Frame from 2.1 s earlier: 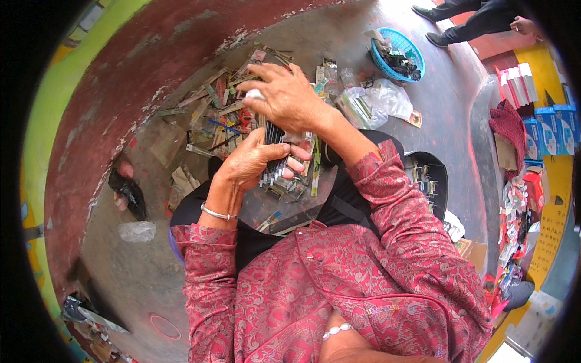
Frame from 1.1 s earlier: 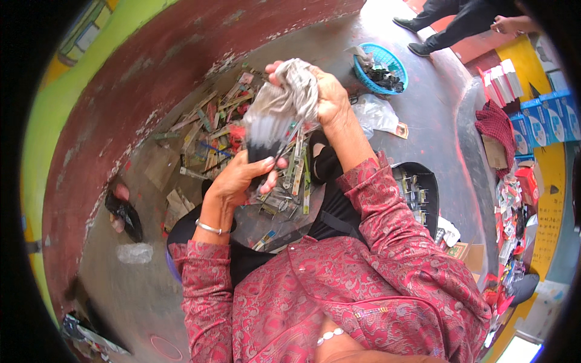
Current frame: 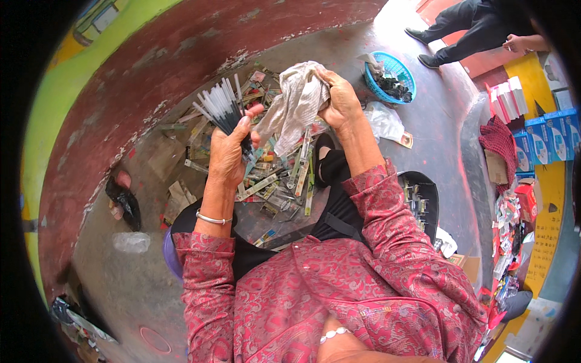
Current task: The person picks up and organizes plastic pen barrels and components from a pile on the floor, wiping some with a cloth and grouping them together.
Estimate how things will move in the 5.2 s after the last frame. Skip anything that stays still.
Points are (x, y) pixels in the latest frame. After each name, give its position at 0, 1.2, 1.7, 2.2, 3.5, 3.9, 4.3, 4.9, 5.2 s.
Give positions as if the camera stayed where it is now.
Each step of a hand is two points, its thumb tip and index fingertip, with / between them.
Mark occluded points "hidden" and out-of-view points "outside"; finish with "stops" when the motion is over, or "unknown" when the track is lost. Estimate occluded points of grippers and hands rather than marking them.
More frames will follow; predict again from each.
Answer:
bundle of black pen refills: (228, 116) (214, 112) (238, 108) (230, 116) (253, 122) (264, 126) (255, 136) (250, 123) (260, 126)
off-white wiping cloth: (296, 103) (249, 120) (276, 103) (283, 117) (279, 118) (295, 84) (247, 101) (275, 111) (280, 100)
left hand: (248, 117)/(252, 114) (230, 112)/(241, 101) (258, 120)/(256, 120) (246, 115)/(248, 116) (272, 123)/(281, 133) (277, 130)/(285, 139) (274, 135)/(278, 142) (266, 124)/(272, 131) (280, 131)/(282, 134)
right hand: (319, 68)/(303, 66) (274, 104)/(271, 87) (280, 96)/(288, 97) (299, 76)/(287, 85) (275, 105)/(269, 111) (324, 57)/(307, 57) (254, 126)/(255, 106) (270, 111)/(260, 107) (269, 112)/(266, 100)

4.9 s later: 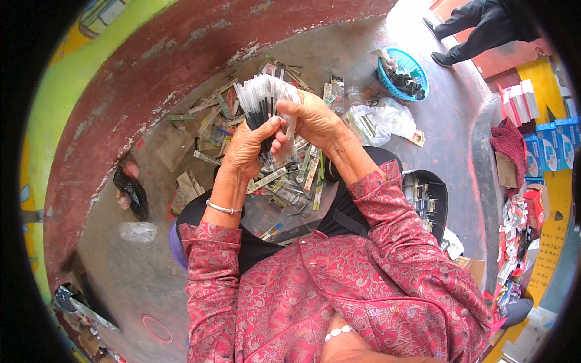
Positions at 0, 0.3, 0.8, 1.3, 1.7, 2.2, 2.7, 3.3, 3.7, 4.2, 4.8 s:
bundle of black pen refills: (260, 116) (270, 119) (265, 127) (271, 119) (273, 119) (275, 120) (259, 103) (261, 118) (272, 118) (274, 126) (277, 117)
off-white wiping cloth: (285, 104) (291, 93) (280, 100) (296, 103) (293, 93) (307, 87) (260, 117) (269, 101) (294, 96) (325, 86) (323, 69)
left hand: (276, 117)/(282, 124) (290, 125)/(292, 128) (285, 126)/(286, 129) (284, 121)/(291, 131) (288, 125)/(292, 126) (290, 129)/(293, 131) (278, 131)/(279, 129) (277, 122)/(284, 125) (288, 124)/(289, 123) (286, 138)/(297, 136) (289, 134)/(294, 134)
right hand: (280, 104)/(270, 99) (279, 105)/(277, 93) (274, 117)/(267, 103) (311, 72)/(281, 85) (277, 105)/(279, 97) (300, 87)/(302, 77) (265, 122)/(261, 107) (272, 108)/(265, 108) (275, 105)/(277, 103) (333, 57)/(333, 58) (332, 64)/(336, 61)

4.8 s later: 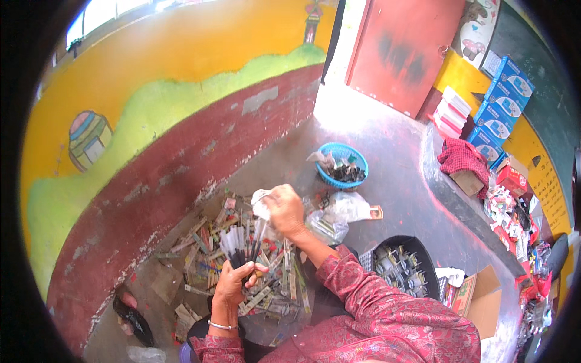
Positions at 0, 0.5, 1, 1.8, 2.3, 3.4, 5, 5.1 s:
bundle of black pen refills: (241, 252) (227, 239) (248, 252) (232, 245) (236, 247) (244, 249) (268, 249) (268, 249)
off-white wiping cloth: (263, 204) (254, 237) (250, 225) (265, 226) (257, 245) (260, 224) (289, 239) (288, 239)
left hand: (253, 262)/(257, 261) (238, 249)/(247, 250) (258, 260)/(265, 261) (246, 251)/(247, 255) (251, 256)/(246, 256) (249, 262)/(250, 259) (275, 261)/(279, 264) (275, 260)/(278, 264)
right hand: (268, 198)/(271, 194) (268, 195)/(229, 222) (254, 211)/(253, 207) (260, 204)/(263, 213) (241, 242)/(245, 244) (256, 205)/(259, 203) (255, 219)/(255, 222) (255, 220)/(254, 222)

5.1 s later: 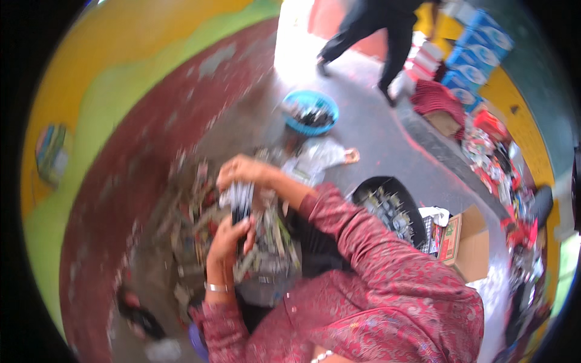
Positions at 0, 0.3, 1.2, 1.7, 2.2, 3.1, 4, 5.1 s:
bundle of black pen refills: (241, 209) (224, 215) (220, 207) (221, 213) (228, 183) hidden (224, 197) (193, 214)
off-white wiping cloth: (260, 195) (238, 167) (251, 216) (255, 214) (235, 185) (250, 201) (268, 151) (241, 182)
left hand: (249, 219)/(254, 222) (235, 218)/(238, 223) (232, 215)/(229, 215) (229, 214)/(232, 212) (232, 209)/(232, 212) (239, 206)/(237, 213) (230, 202)/(238, 203) (194, 205)/(200, 202)
right hand: (223, 182)/(222, 185) (221, 145)/(221, 153) (217, 206)/(223, 207) (223, 201)/(225, 203) (214, 200)/(214, 196) (220, 196)/(223, 192) (259, 120)/(259, 124) (230, 170)/(229, 168)

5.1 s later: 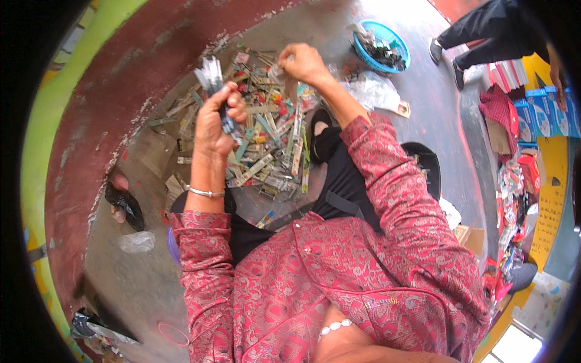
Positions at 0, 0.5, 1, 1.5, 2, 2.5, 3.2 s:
bundle of black pen refills: (219, 98) (257, 102) (276, 65) (435, 90) (435, 177) (357, 85) hidden
off-white wiping cloth: (288, 80) hidden hidden hidden hidden (279, 125) (279, 125)
left hand: (224, 87)/(233, 86) (252, 90)/(265, 102) (240, 82)/(261, 68) (264, 79)/(289, 78) (249, 107)/(259, 105) (241, 120)/(247, 120) (249, 124)/(251, 127)
right hand: (282, 62)/(282, 59) (248, 63)/(231, 92) (252, 72)/(252, 71) (439, 72)/(434, 72) (446, 161)/(436, 167) (343, 83)/(345, 91) (294, 106)/(298, 99)

